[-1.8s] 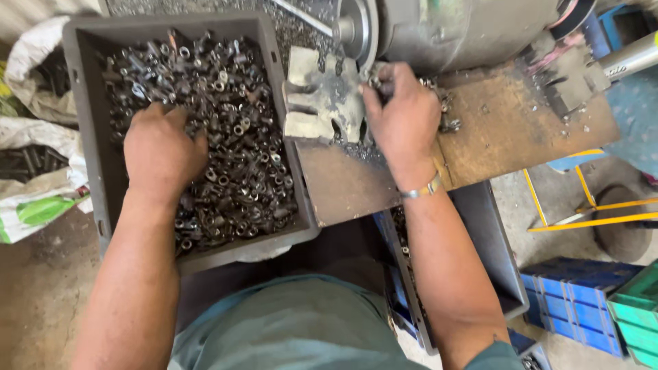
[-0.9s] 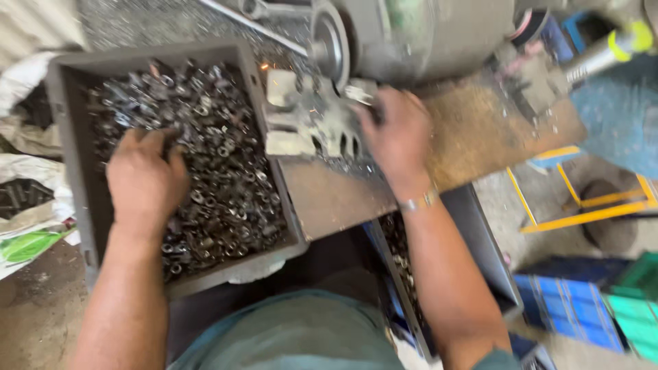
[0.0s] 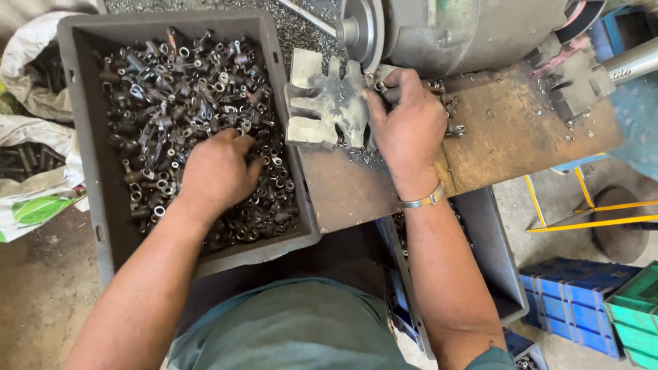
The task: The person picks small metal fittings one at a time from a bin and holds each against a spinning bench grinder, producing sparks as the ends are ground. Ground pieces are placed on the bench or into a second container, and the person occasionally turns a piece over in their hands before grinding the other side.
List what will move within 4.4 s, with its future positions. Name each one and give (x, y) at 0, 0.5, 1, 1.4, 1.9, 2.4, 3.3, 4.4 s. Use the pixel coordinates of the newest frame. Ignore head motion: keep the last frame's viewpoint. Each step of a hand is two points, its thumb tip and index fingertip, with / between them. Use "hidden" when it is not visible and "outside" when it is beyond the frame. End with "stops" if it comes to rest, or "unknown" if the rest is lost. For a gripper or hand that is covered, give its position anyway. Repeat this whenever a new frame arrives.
small dark metal fitting: (382, 88) (389, 80) (390, 112) hidden hidden hidden hidden hidden
small dark metal fitting: hidden hidden hidden (257, 139) (382, 98) (389, 86) (377, 83) hidden
left hand: (259, 165)/(247, 150) (266, 179)/(253, 161) (265, 186)/(264, 160) (251, 141)/(254, 130) (270, 165)/(264, 156) (265, 174)/(249, 158) (252, 188)/(243, 176) (233, 177)/(226, 151)
right hand: (369, 93)/(393, 83) (375, 87)/(402, 75) (381, 110)/(395, 109) (340, 153)/(364, 134) (367, 103)/(388, 85) (377, 92)/(396, 77) (360, 89)/(384, 78) (403, 106)/(428, 79)

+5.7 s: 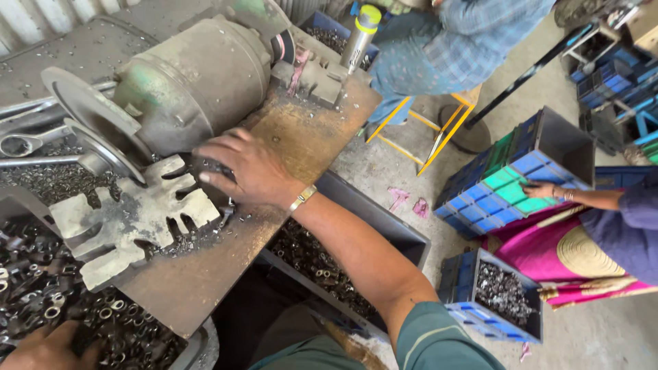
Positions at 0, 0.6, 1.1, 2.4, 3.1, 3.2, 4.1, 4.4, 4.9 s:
handful of metal fittings: (214, 169) (240, 199) (283, 203) hidden hidden hidden hidden hidden hidden
small dark metal fitting: hidden hidden hidden (167, 189) (157, 170) (152, 180) (160, 186) (159, 176) hidden
left hand: (112, 331)/(88, 299) (107, 337)/(82, 313) (107, 340)/(81, 308) (13, 327)/outside (41, 327)/(18, 322) (24, 325)/(4, 324) (67, 354)/(66, 326) (55, 350)/(69, 322) (83, 340)/(79, 300)
right hand: (202, 178)/(194, 149) (229, 220)/(221, 190) (273, 211)/(275, 196) (159, 200)/(164, 173) (144, 183)/(160, 162) (141, 188)/(152, 168) (147, 198)/(161, 175) (147, 190)/(165, 168) (135, 201)/(141, 174)

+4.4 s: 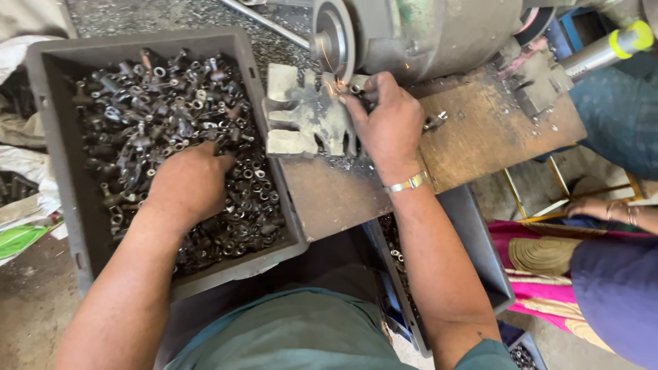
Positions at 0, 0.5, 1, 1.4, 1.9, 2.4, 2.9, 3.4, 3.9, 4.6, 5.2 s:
small dark metal fitting: hidden hidden (256, 164) (370, 114) (359, 101) (361, 88) (383, 111) (365, 87) (387, 105) hidden hidden
small dark metal fitting: hidden hidden hidden hidden hidden hidden (206, 129) (224, 132) (258, 145) (360, 98) (361, 89)
left hand: (212, 181)/(226, 166) (224, 185)/(236, 153) (253, 166)/(253, 150) (206, 138)/(190, 119) (232, 157)/(217, 137) (229, 159)/(212, 144) (216, 139)/(201, 126) (233, 140)/(221, 129) (258, 146)/(262, 134) (245, 167)/(232, 145) (239, 181)/(236, 160)
right hand: (343, 99)/(371, 89) (333, 103)/(351, 83) (272, 188)/(280, 166) (355, 120)/(372, 98) (347, 106)/(366, 98) (347, 97)/(372, 86) (370, 118)/(391, 112) (344, 95)/(373, 83) (322, 155)/(340, 132) (349, 106)/(371, 88) (342, 94)/(365, 81)

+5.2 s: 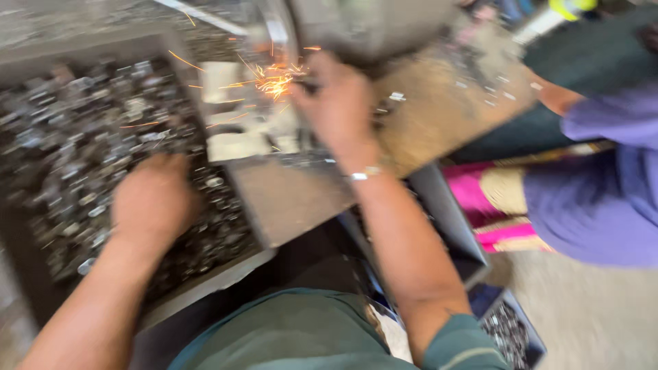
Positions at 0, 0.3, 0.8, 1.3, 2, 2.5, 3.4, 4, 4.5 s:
small dark metal fitting: (303, 78) (310, 101) hidden hidden hidden hidden hidden hidden hidden
small dark metal fitting: hidden hidden (171, 165) (244, 167) (307, 85) (304, 86) (320, 126) hidden hidden
small dark metal fitting: hidden hidden hidden hidden hidden hidden (140, 146) (225, 152) (308, 91)
left hand: (188, 191)/(182, 169) (187, 193)/(182, 164) (189, 178)/(180, 156) (181, 147)/(194, 148) (164, 185)/(158, 168) (162, 183)/(153, 176) (160, 161)/(153, 143) (202, 167)/(203, 140) (213, 216)/(193, 199)
right hand: (284, 85)/(306, 70) (294, 100)/(313, 83) (272, 157)/(286, 139) (240, 175)/(250, 159) (297, 94)/(318, 82) (292, 94)/(314, 83) (309, 122)/(316, 106) (232, 159)/(242, 142) (307, 97)/(318, 82)

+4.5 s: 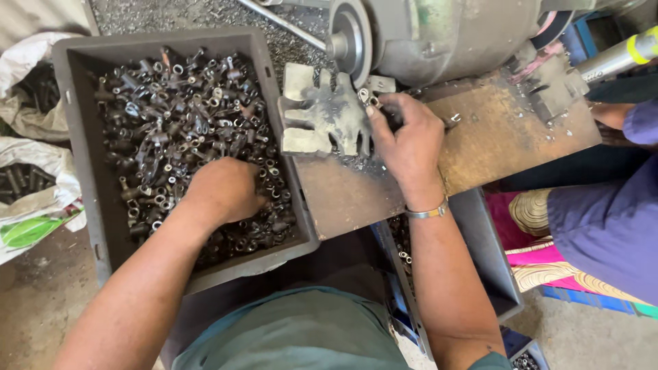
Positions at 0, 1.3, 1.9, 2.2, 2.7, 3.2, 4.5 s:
small dark metal fitting: (374, 104) (374, 90) hidden hidden hidden hidden hidden
small dark metal fitting: hidden hidden (262, 173) (273, 173) (374, 93) (375, 86) hidden
small dark metal fitting: hidden hidden hidden hidden (239, 135) (194, 116) (293, 166)
left hand: (264, 205)/(249, 187) (237, 158)/(227, 144) (250, 166)/(259, 162) (256, 166)/(265, 153) (255, 140)/(256, 130) (211, 117)/(202, 105) (285, 181)/(291, 139)
right hand: (372, 108)/(385, 97) (351, 97)/(380, 87) (293, 205)/(305, 170) (284, 192)/(286, 165) (358, 100)/(379, 90) (357, 95)/(383, 85) (304, 174)/(312, 154)

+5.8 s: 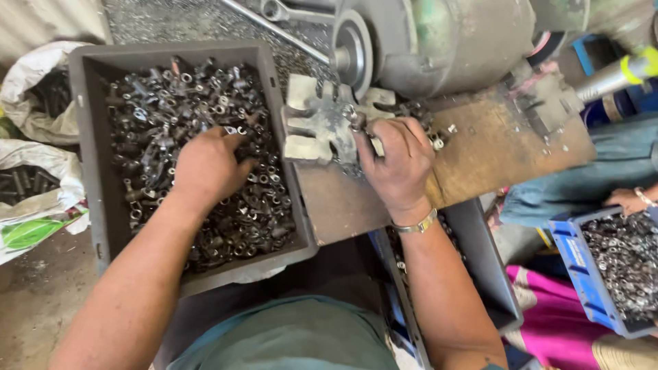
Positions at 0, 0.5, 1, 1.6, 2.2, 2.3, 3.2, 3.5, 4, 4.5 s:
small dark metal fitting: (234, 132) (244, 171) (292, 160) (365, 105) (353, 105) (361, 118) hidden hidden hidden hidden
small dark metal fitting: hidden hidden hidden hidden hidden hidden (290, 150) (283, 163) (370, 114) (375, 98)
left hand: (254, 164)/(239, 142) (260, 159)/(257, 147) (257, 162)/(260, 142) (251, 139)/(250, 129) (259, 179)/(253, 157) (257, 170)/(249, 151) (275, 159)/(274, 148) (274, 159)/(273, 154) (275, 202)/(272, 186) (255, 213)/(264, 202)
right hand: (358, 129)/(376, 125) (281, 199)/(296, 165) (293, 178)/(302, 156) (355, 110)/(377, 104) (349, 111)/(369, 103) (359, 125)/(377, 117) (286, 162)/(296, 122) (282, 166)/(294, 110) (360, 117)/(378, 103) (363, 104)/(387, 96)

